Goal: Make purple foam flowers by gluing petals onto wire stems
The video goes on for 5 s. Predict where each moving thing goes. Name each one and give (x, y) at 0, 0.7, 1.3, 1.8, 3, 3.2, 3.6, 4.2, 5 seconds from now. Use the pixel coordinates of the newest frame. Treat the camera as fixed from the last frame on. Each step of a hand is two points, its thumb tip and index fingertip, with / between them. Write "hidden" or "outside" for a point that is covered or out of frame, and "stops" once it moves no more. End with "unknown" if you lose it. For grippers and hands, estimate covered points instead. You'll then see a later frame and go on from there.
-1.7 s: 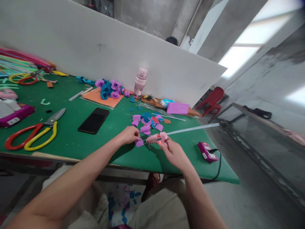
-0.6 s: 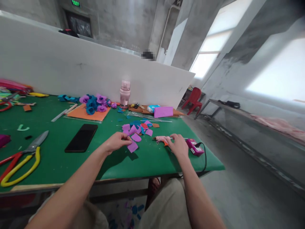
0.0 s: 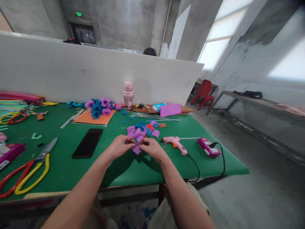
purple foam flower on wire stem: (137, 134) (134, 127) (139, 129) (142, 131) stops
purple foam petal: (140, 139) (148, 130) (147, 129) (148, 130) (147, 130) (147, 130) (146, 130) (146, 130) hidden
left hand: (136, 145)/(136, 145) (135, 134)/(132, 136) (141, 140)/(139, 140) (144, 141)/(141, 141) stops
right hand: (140, 146)/(140, 147) (149, 132)/(149, 133) (148, 132)/(147, 133) (147, 132)/(147, 134) (146, 133)/(146, 134) (146, 134)/(146, 134) (146, 134)/(146, 134) (146, 134)/(145, 133) (148, 132)/(144, 135)

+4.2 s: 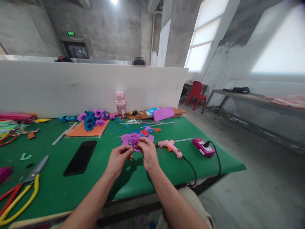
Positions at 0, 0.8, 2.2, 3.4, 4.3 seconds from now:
left hand: (135, 149)/(134, 149) (135, 150)/(134, 150) (136, 150)/(135, 149) (135, 147)/(136, 147) (128, 144)/(127, 145)
right hand: (137, 142)/(137, 140) (139, 140)/(136, 143) (138, 141)/(134, 141) (134, 144)/(134, 140) (131, 146)/(133, 145)

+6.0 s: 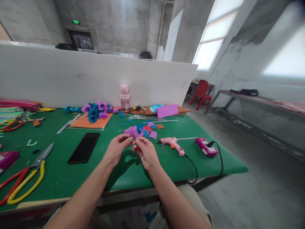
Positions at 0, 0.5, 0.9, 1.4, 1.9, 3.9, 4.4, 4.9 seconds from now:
pink hot glue gun: (172, 142) (172, 142) (172, 142) (172, 142) (172, 142) (147, 131) (142, 135) (142, 135)
purple foam flower on wire stem: (133, 132) (134, 133) (132, 133) (132, 133) (129, 133) (120, 131) stops
left hand: (133, 139)/(132, 138) (136, 142)/(135, 141) (135, 140)/(134, 141) (136, 141)/(135, 140) (135, 140)/(132, 140) (125, 136)/(122, 137) stops
right hand: (136, 140)/(138, 139) (137, 140)/(138, 139) (135, 140)/(138, 140) (136, 140)/(135, 136) (137, 143)/(132, 136) (147, 140)/(145, 137) (143, 143)/(141, 141) (142, 143)/(140, 136)

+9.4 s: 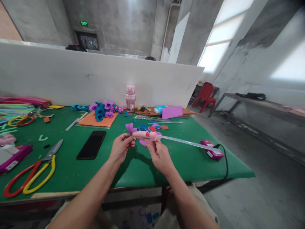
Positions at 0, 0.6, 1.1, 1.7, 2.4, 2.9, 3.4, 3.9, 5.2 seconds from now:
pink hot glue gun: (148, 135) (151, 134) (163, 136) (176, 135) (159, 143) (158, 144) (171, 131) (158, 134) (167, 133)
purple foam flower on wire stem: (130, 128) (130, 129) (129, 129) (130, 128) (142, 132) (136, 133) (139, 140) (128, 131) (123, 131)
left hand: (135, 136)/(133, 137) (135, 137)/(133, 137) (134, 136)/(132, 137) (136, 136)/(133, 136) (147, 143)/(149, 142) (148, 144)/(146, 145) (151, 156)/(149, 156) (145, 139)/(145, 139) (140, 139)/(139, 140)
right hand: (148, 145)/(145, 137) (153, 142)/(150, 140) (162, 143)/(163, 141) (178, 138)/(178, 142) (164, 150)/(161, 146) (163, 151)/(161, 148) (172, 135)/(170, 139) (161, 140)/(160, 143) (171, 140)/(164, 141)

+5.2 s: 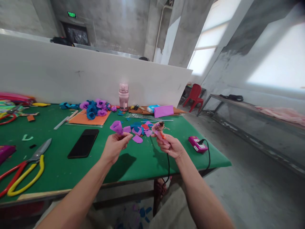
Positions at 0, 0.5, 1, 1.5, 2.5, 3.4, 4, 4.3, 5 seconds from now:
pink hot glue gun: (159, 129) (150, 133) (152, 136) (164, 126) (168, 135) stops
purple foam flower on wire stem: (117, 128) (128, 131) (126, 132) (136, 149) (124, 133) (119, 121) (132, 128) stops
left hand: (134, 136)/(132, 137) (144, 139)/(142, 141) (143, 142)/(140, 144) (140, 164)/(139, 168) (131, 145)/(134, 142) (126, 131)/(122, 132) (139, 137)/(135, 138) (138, 136)/(136, 138) (139, 136)/(140, 140)
right hand: (162, 136)/(156, 137) (155, 136)/(153, 142) (156, 138)/(153, 142) (165, 128)/(163, 132) (140, 178)/(139, 180) (138, 174)/(139, 180) (140, 134)/(138, 129) (138, 135)/(135, 131) (140, 135)/(136, 131)

